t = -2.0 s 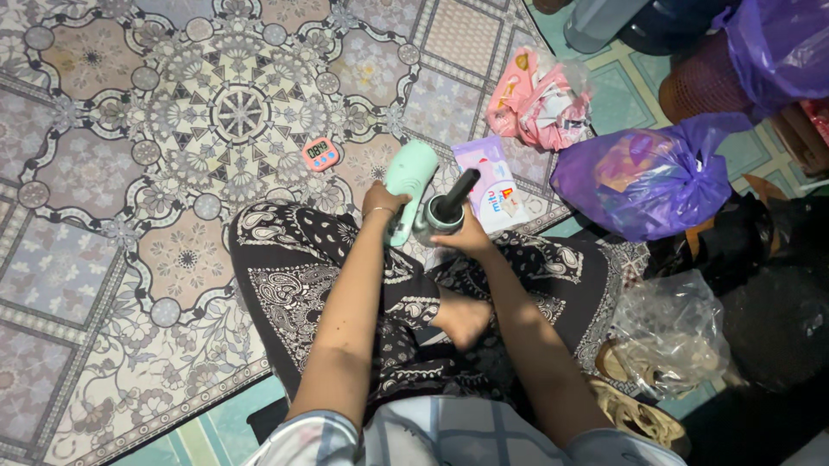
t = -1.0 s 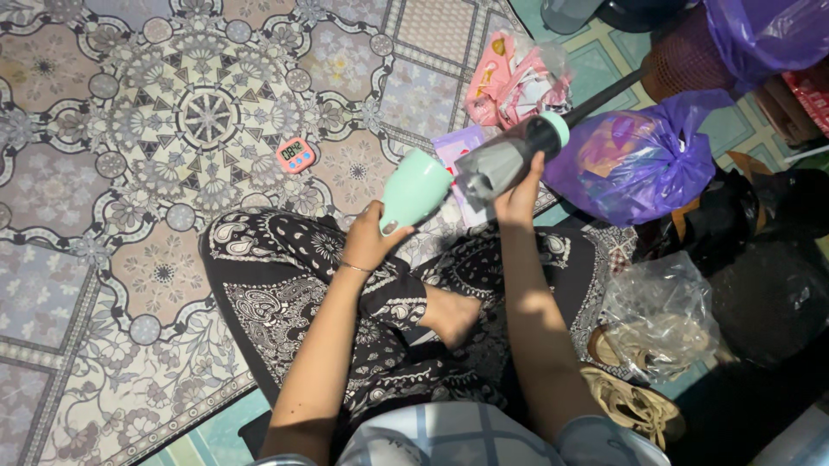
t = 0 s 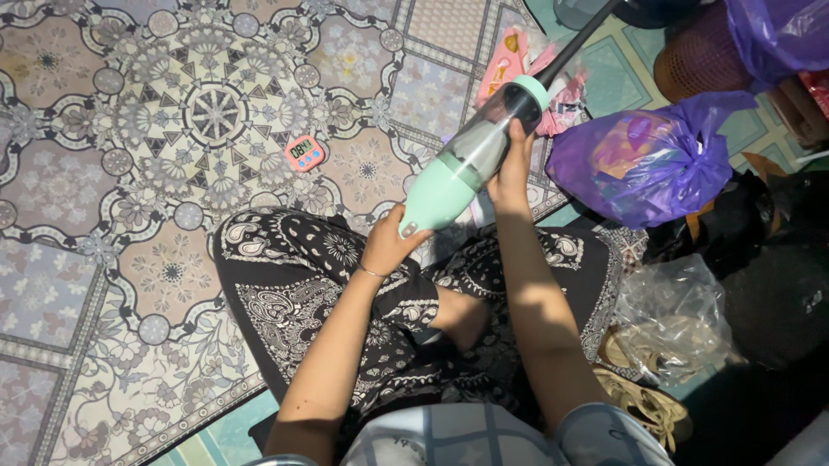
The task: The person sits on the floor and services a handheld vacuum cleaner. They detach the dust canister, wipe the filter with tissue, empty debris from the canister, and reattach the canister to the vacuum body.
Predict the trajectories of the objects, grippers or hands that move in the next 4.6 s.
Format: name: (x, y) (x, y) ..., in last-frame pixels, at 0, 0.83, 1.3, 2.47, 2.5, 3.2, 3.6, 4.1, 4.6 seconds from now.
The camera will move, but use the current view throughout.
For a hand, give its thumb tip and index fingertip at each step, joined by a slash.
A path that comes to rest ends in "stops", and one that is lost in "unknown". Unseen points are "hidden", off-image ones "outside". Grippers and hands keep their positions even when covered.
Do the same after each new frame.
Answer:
mint green vacuum body: (438, 197) (433, 197) (450, 198) (433, 230) (434, 230) (433, 233) (438, 235) (436, 227) (431, 225)
clear dust canister with black nozzle: (496, 128) (484, 127) (461, 111) (409, 149) (409, 149) (402, 156) (413, 158) (402, 152) (393, 146)
left hand: (430, 233)/(409, 212) (428, 230)/(408, 211) (432, 218)/(422, 205) (416, 171)/(392, 130) (417, 171)/(392, 130) (394, 169)/(388, 140) (409, 178)/(403, 143) (405, 185)/(404, 156) (399, 175)/(389, 155)
right hand: (516, 121)/(516, 102) (501, 136)/(479, 122) (442, 212)/(451, 184) (421, 254)/(445, 207) (421, 255)/(444, 208) (424, 258)/(443, 218) (423, 259)/(441, 214) (426, 252)/(460, 204) (422, 246)/(456, 206)

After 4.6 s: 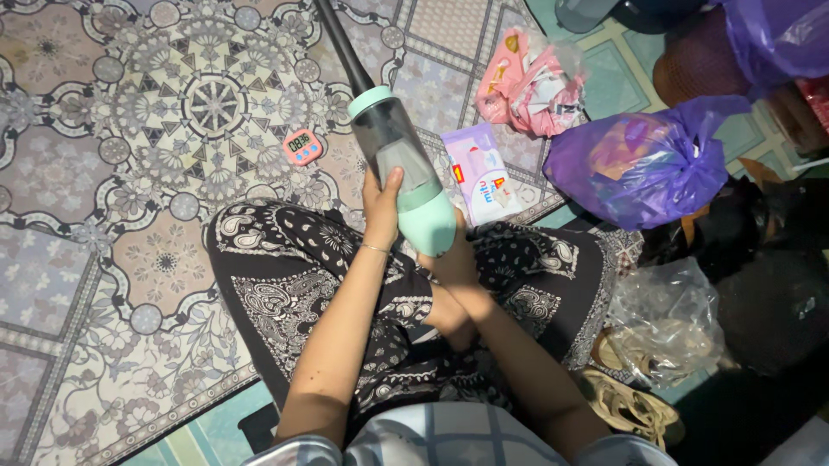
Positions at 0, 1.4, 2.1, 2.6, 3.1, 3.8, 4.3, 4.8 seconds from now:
mint green vacuum body: (427, 223) (468, 187) stops
clear dust canister with black nozzle: (392, 144) (401, 153) (393, 155) (389, 156) (389, 158) (407, 161) (422, 168) (424, 169)
crumpled white tissue: hidden hidden hidden (519, 179) (526, 177) (541, 182) stops
left hand: (398, 172)/(388, 153) (403, 165)/(400, 151) (393, 163)/(388, 146) (388, 162)/(387, 147) (389, 165)/(387, 151) (407, 169)/(405, 156) (422, 186)/(414, 166) (425, 190)/(413, 168)
right hand: (419, 244)/(453, 205) (438, 206)/(438, 195) (437, 210)/(437, 194) (508, 167)/(513, 161) (516, 173)/(517, 165) (423, 219)/(421, 200) (449, 191)/(439, 194) (451, 196)/(440, 190)

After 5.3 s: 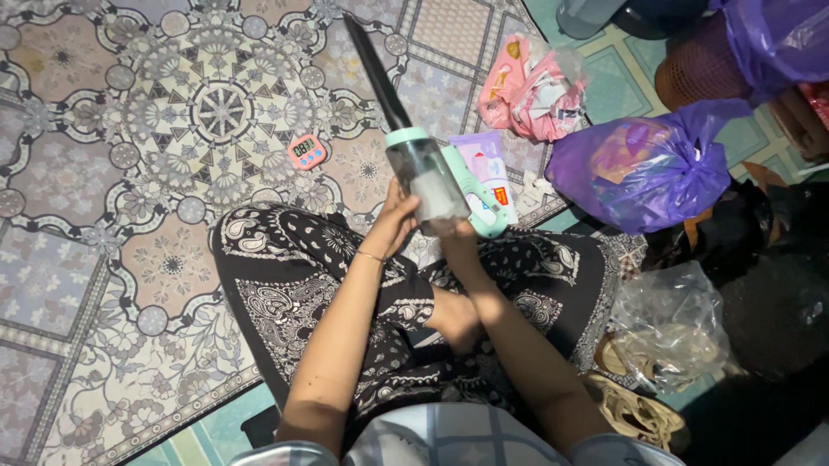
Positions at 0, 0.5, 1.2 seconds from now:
right hand: (432, 218)/(430, 222) (418, 230)/(423, 224) (420, 229)/(427, 214)

